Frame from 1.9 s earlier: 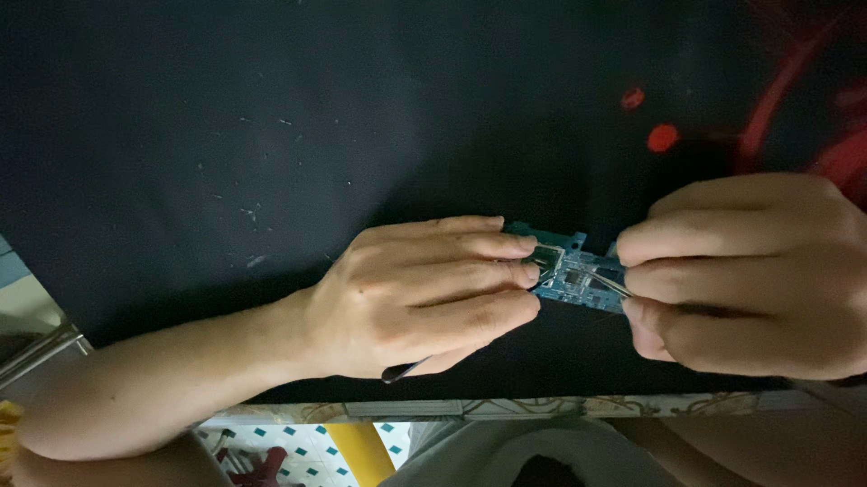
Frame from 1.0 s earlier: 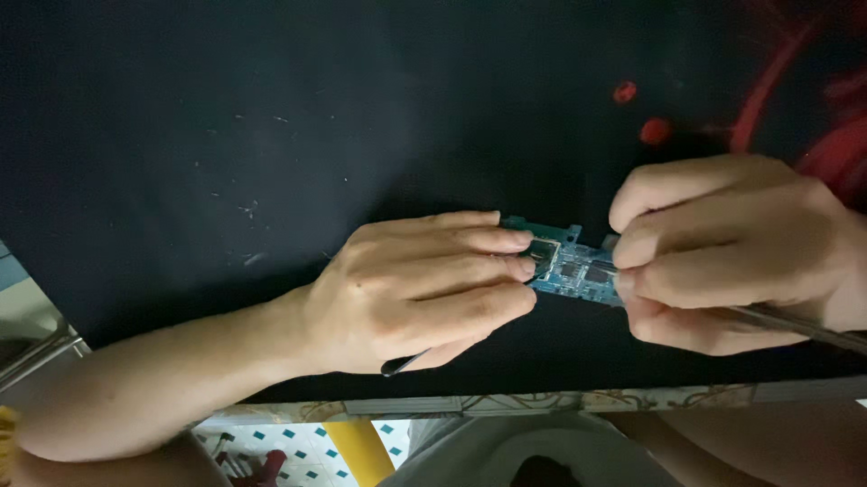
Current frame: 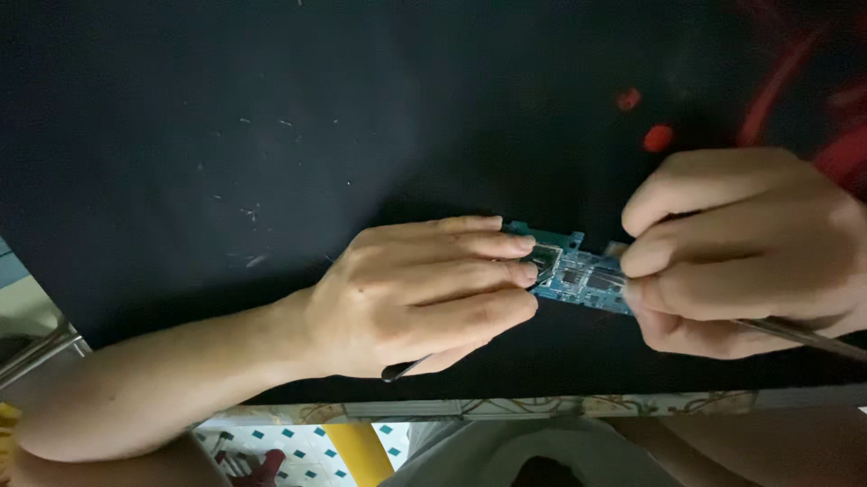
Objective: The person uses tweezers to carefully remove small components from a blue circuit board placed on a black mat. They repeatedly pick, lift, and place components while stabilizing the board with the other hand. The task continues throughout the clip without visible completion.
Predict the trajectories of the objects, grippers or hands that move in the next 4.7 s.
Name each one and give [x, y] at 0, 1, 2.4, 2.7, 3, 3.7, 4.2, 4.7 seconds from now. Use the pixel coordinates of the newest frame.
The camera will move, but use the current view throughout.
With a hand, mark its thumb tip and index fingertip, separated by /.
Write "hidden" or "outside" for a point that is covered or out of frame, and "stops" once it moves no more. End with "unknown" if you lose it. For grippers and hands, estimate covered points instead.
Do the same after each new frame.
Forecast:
blue circuit board: [580, 275] [578, 275] [599, 340] [605, 343] [605, 328] [546, 322] [556, 358] [551, 344]
long silver tweezers: [752, 325] [771, 326] outside [836, 77] [853, 82] [712, 367] [762, 224] [800, 240]
black tweezers: [402, 369] [401, 370] [434, 400] [442, 399] [447, 377] [468, 292] [440, 368] [377, 398]
left hand: [533, 311]/[523, 306] [533, 312]/[525, 306] [508, 346]/[542, 344] [516, 348]/[541, 329] [509, 316]/[542, 317] [469, 260]/[502, 244] [490, 343]/[534, 291] [491, 341]/[522, 311]
right hand: [621, 268]/[709, 293] [612, 289]/[701, 303] [665, 20]/[712, 39] [649, 19]/[680, 26] [666, 7]/[703, 31] [600, 342]/[585, 305] [637, 210]/[627, 116] [659, 192]/[636, 135]

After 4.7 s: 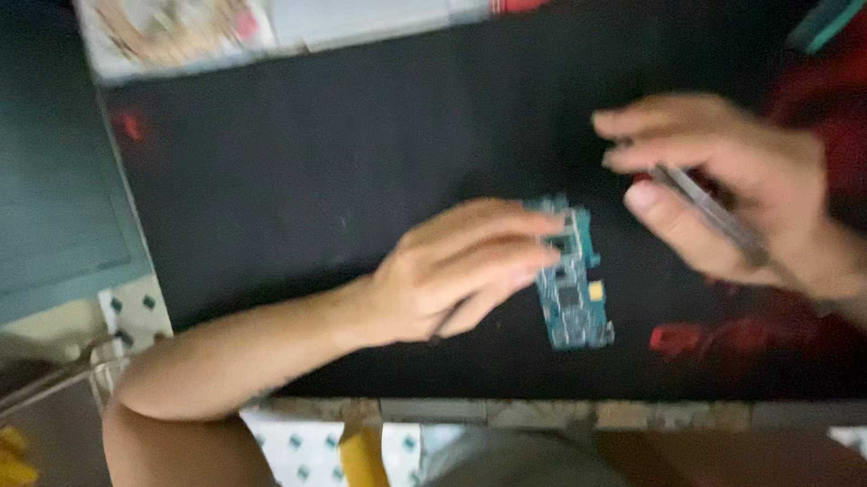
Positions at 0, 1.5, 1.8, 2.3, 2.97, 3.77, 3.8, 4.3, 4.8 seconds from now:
blue circuit board: [569, 276] [573, 268] [568, 267] [565, 254] stops
long silver tweezers: [714, 216] [732, 270] [724, 270] [679, 267] [678, 269] [683, 275] stops
left hand: [530, 278]/[551, 253] [540, 297]/[564, 298] [530, 296]/[563, 289] [535, 287]/[552, 273] [536, 289]/[556, 276] [537, 289]/[557, 279] [536, 290]/[558, 279] [540, 289]/[556, 278] [533, 294]/[559, 275]
right hand: [633, 192]/[617, 160] [613, 281]/[638, 287] [610, 290]/[638, 284] [603, 283]/[635, 285] [599, 278]/[633, 286] [599, 281]/[634, 287] [600, 284]/[633, 288] [598, 276]/[636, 286] [603, 285]/[631, 289]

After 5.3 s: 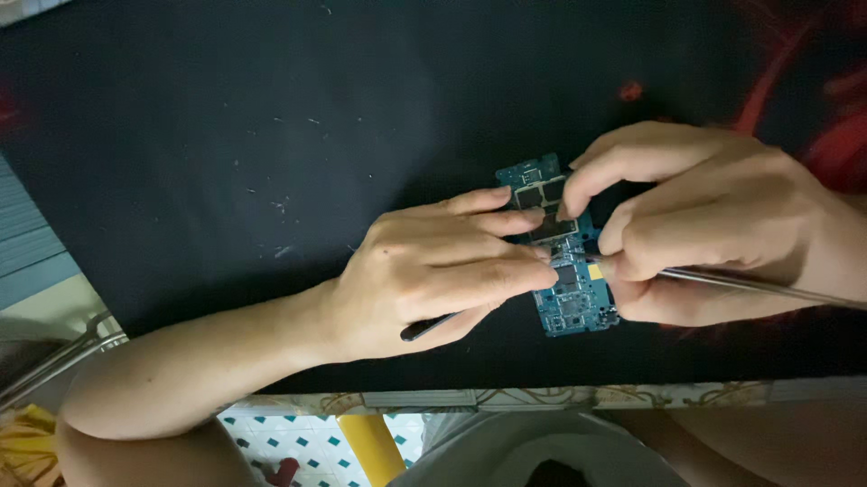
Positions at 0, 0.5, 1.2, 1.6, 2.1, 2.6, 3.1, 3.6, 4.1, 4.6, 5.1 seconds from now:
blue circuit board: [559, 246] [560, 246] [561, 246] [559, 246] [561, 245] [566, 248] [565, 268] [567, 259] stops
long silver tweezers: [718, 279] [722, 285] [722, 283] [724, 279] [731, 281] [865, 163] [718, 244] outside outside [784, 140] [733, 162]
black tweezers: [428, 326] [429, 326] [430, 325] [430, 326] [430, 324] [431, 333] [407, 364] [411, 365] [409, 358] [417, 351] [416, 354]
left hand: [522, 289]/[546, 280] [517, 288]/[548, 279] [523, 290]/[547, 281] [521, 291]/[544, 279] [518, 289]/[553, 278] [530, 314]/[551, 312] [503, 336]/[532, 333] [492, 337]/[534, 353] [497, 307]/[541, 326] [507, 304]/[546, 322] [507, 313]/[546, 328]
right hand: [601, 285]/[652, 285] [601, 294]/[651, 294] [605, 292]/[656, 292] [614, 298]/[650, 293] [610, 292]/[649, 290] [658, 168]/[677, 167] [573, 186]/[611, 195] [802, 12]/[745, 16] outside [694, 59]/[677, 86] [661, 96]/[645, 112]

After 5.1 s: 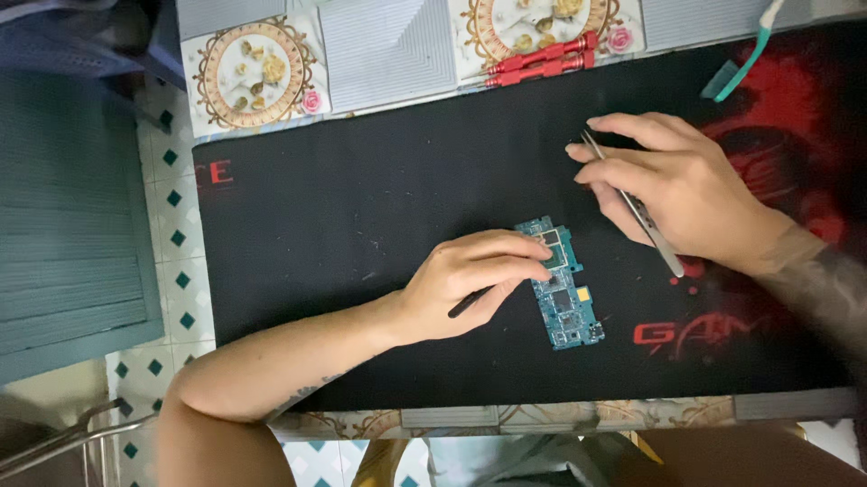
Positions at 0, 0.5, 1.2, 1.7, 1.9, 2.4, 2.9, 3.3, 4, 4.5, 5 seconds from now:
long silver tweezers: [634, 204] [629, 206] [627, 198] [659, 175] [651, 180] [617, 204] [609, 211] [649, 184] [639, 188] [621, 207] [632, 210]
right hand: [595, 176]/[587, 180] [589, 187]/[580, 182] [582, 186]/[571, 167] [603, 151]/[597, 149] [597, 154]/[589, 153] [572, 177]/[572, 174] [567, 190]/[568, 182] [590, 168]/[581, 157] [591, 165]/[584, 151] [578, 189]/[568, 178] [579, 186]/[578, 184]

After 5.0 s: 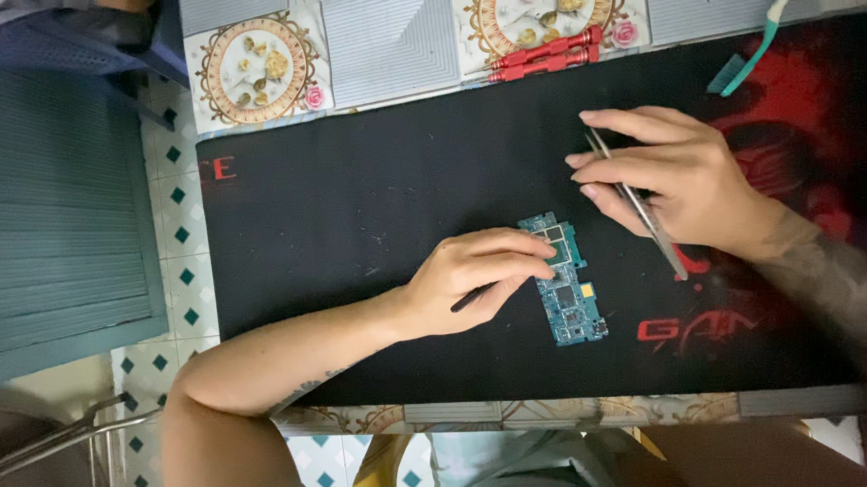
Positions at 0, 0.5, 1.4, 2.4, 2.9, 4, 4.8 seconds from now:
long silver tweezers: [637, 204] [630, 211] [632, 155] [661, 209] [672, 234] [659, 226] [673, 219]
black tweezers: [473, 296] [472, 295] [473, 294] [480, 300] [497, 289] [476, 295] [487, 281]
left hand: [529, 271]/[550, 277] [528, 269]/[549, 275] [529, 269]/[550, 272] [546, 297]/[550, 280] [553, 302]/[549, 280] [531, 286]/[545, 277] [540, 288]/[547, 266]
right hand: [583, 181]/[582, 179] [586, 184]/[571, 181] [589, 144]/[598, 136] [610, 204]/[571, 191] [589, 250]/[599, 246] [574, 241]/[571, 231] [585, 231]/[581, 230]

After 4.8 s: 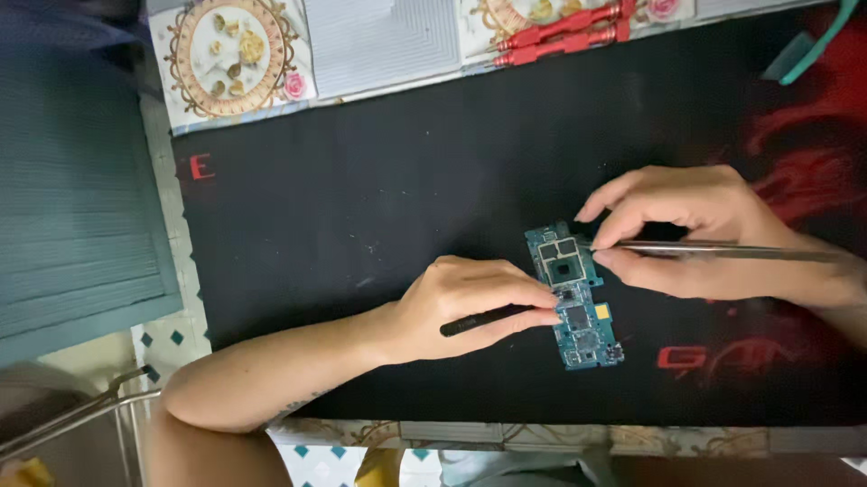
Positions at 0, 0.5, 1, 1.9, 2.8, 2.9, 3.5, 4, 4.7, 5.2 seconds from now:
long silver tweezers: [711, 250] [716, 245] [734, 245] [697, 231] [699, 241] [725, 265] [706, 280] [710, 289] stops
left hand: [546, 329]/[555, 305] [550, 318]/[553, 306] [544, 307]/[557, 296] [551, 330]/[549, 309] [544, 304]/[554, 297] [543, 303]/[553, 298] [549, 305]/[563, 299] stops
right hand: [602, 256]/[597, 254] [607, 240]/[593, 236] [616, 232]/[598, 242] [608, 203]/[615, 189] [611, 223]/[619, 209] [610, 249]/[627, 254] [596, 300]/[641, 297] [602, 309]/[652, 305] [602, 314]/[653, 312] [605, 319]/[654, 304]

